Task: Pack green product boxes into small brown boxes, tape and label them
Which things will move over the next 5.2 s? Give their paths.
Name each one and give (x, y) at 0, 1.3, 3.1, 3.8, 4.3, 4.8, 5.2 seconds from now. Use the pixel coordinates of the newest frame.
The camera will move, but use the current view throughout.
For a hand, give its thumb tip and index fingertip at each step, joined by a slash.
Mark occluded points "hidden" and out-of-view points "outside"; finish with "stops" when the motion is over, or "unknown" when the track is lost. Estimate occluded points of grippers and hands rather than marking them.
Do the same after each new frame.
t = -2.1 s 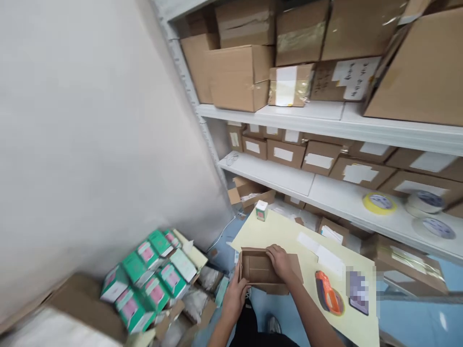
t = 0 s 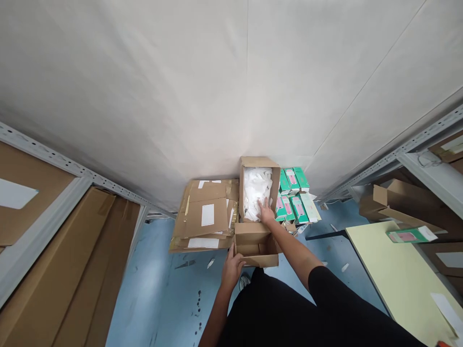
small brown cardboard box: (256, 247) (260, 236) (429, 270) (430, 267) (430, 267) (430, 267) (433, 269)
green product box: (411, 234) (411, 234) (411, 234) (401, 219) (422, 229) (431, 269) (424, 269)
white packing paper: (261, 208) (256, 246) (461, 270) (460, 262) (460, 262) (460, 262) hidden
left hand: (242, 263)/(244, 262) (250, 257)/(252, 254) (405, 258)/(413, 258) (414, 222)/(410, 214) (422, 213)/(422, 207) (420, 255)/(422, 247) (409, 260)/(411, 253)
right hand: (258, 216)/(258, 201) (261, 251)/(259, 236) (459, 274)/(457, 271) (428, 223)/(413, 220) (450, 244)/(448, 247) outside (454, 292)/outside

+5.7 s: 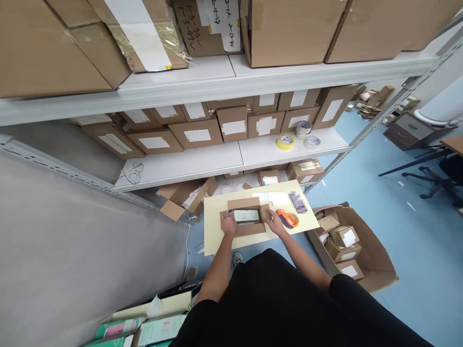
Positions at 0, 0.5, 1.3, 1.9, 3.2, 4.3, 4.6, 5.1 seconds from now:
small brown cardboard box: (247, 217) (247, 216) (247, 217) (251, 227) outside outside outside outside
green product box: (246, 216) (246, 216) (247, 217) (251, 227) outside outside outside outside
left hand: (235, 216)/(233, 212) (240, 222)/(237, 209) (241, 235)/(239, 224) (246, 242)/(248, 241) outside outside outside outside
right hand: (266, 219)/(266, 209) (265, 220)/(265, 210) (259, 217)/(259, 205) (262, 222)/(258, 210) outside outside outside outside

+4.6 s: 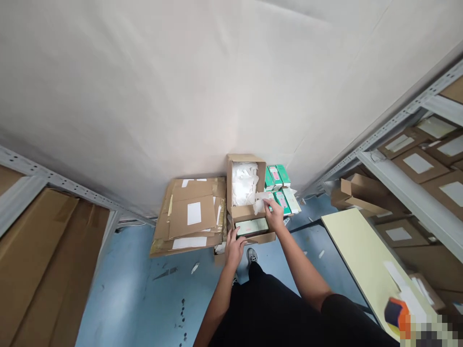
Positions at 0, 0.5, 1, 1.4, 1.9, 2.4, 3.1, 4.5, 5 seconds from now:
small brown cardboard box: (252, 228) (271, 230) (339, 242) (385, 257) (388, 249) (381, 248) (372, 245) hidden (375, 262)
green product box: (251, 227) (276, 231) (350, 248) (398, 268) (397, 258) (377, 243) (376, 244) hidden hidden
white packing paper: (260, 203) (267, 232) (334, 242) (379, 254) (385, 244) (378, 242) (378, 243) hidden hidden
orange and blue tape dispenser: (396, 313) (396, 313) (396, 313) (396, 313) (396, 313) (396, 313) (396, 313) (393, 300) (383, 298)
left hand: (243, 241)/(247, 241) (263, 245)/(266, 245) (327, 252)/(328, 253) (368, 258)/(367, 260) (370, 242)/(369, 244) unknown
right hand: (266, 205)/(262, 201) (280, 234)/(276, 225) (364, 255)/(364, 242) (421, 285)/(432, 276) (416, 275)/(432, 270) (398, 275)/(412, 282) (372, 259)/(382, 259) (403, 294)/(407, 296) (389, 296)/(393, 299)

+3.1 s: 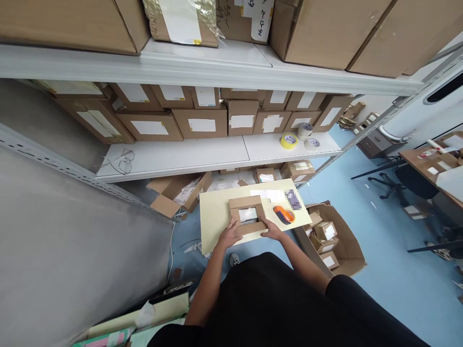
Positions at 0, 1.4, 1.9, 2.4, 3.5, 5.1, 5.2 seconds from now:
small brown cardboard box: (247, 215) hidden (259, 212) hidden (265, 212) stops
orange and blue tape dispenser: (284, 214) (281, 212) (278, 213) (271, 207) (269, 212) stops
right hand: (261, 233)/(259, 217) (281, 212)/(281, 207) (281, 217)/(281, 213) (281, 210)/(278, 206) (278, 214)/(273, 211) (277, 208)/(277, 206) (273, 208)/(275, 206)

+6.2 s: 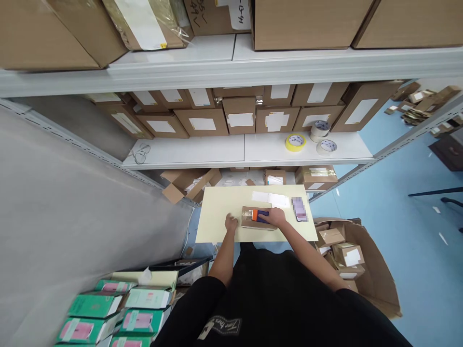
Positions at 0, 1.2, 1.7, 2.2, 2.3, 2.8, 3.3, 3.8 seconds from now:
small brown cardboard box: (255, 219) (257, 216) (245, 216) (259, 216) (265, 217) (264, 215) (249, 211) (261, 213)
orange and blue tape dispenser: (260, 216) (285, 220) (248, 211) (257, 211) (262, 213) (285, 217) (269, 214) (271, 214)
left hand: (244, 217)/(238, 208) (246, 226)/(246, 205) (236, 230)/(234, 201) (255, 226)/(248, 200) (260, 228)/(254, 202) (256, 229)/(248, 202) (241, 202)/(243, 209) (247, 203)/(251, 209)
right hand: (259, 215)/(265, 214) (282, 218)/(292, 219) (245, 211)/(257, 210) (253, 210)/(264, 207) (259, 213)/(270, 210) (285, 216)/(295, 219) (267, 212)/(277, 214) (270, 211)/(279, 214)

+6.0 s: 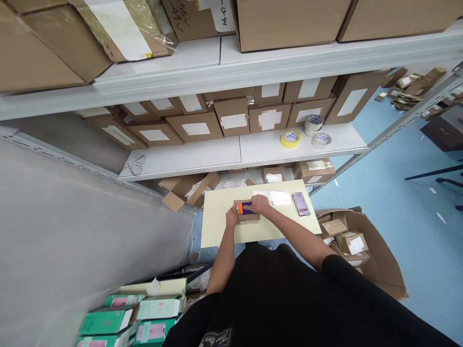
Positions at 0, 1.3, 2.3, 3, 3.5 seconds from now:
small brown cardboard box: (247, 211) (244, 210) (241, 208) stops
orange and blue tape dispenser: (246, 207) (283, 217) stops
left hand: (233, 204)/(236, 208) (232, 204)/(235, 207) (234, 213)/(231, 208) (260, 195)/(263, 189) (260, 193)/(261, 194)
right hand: (243, 208)/(252, 203) (266, 214)/(265, 207) unknown

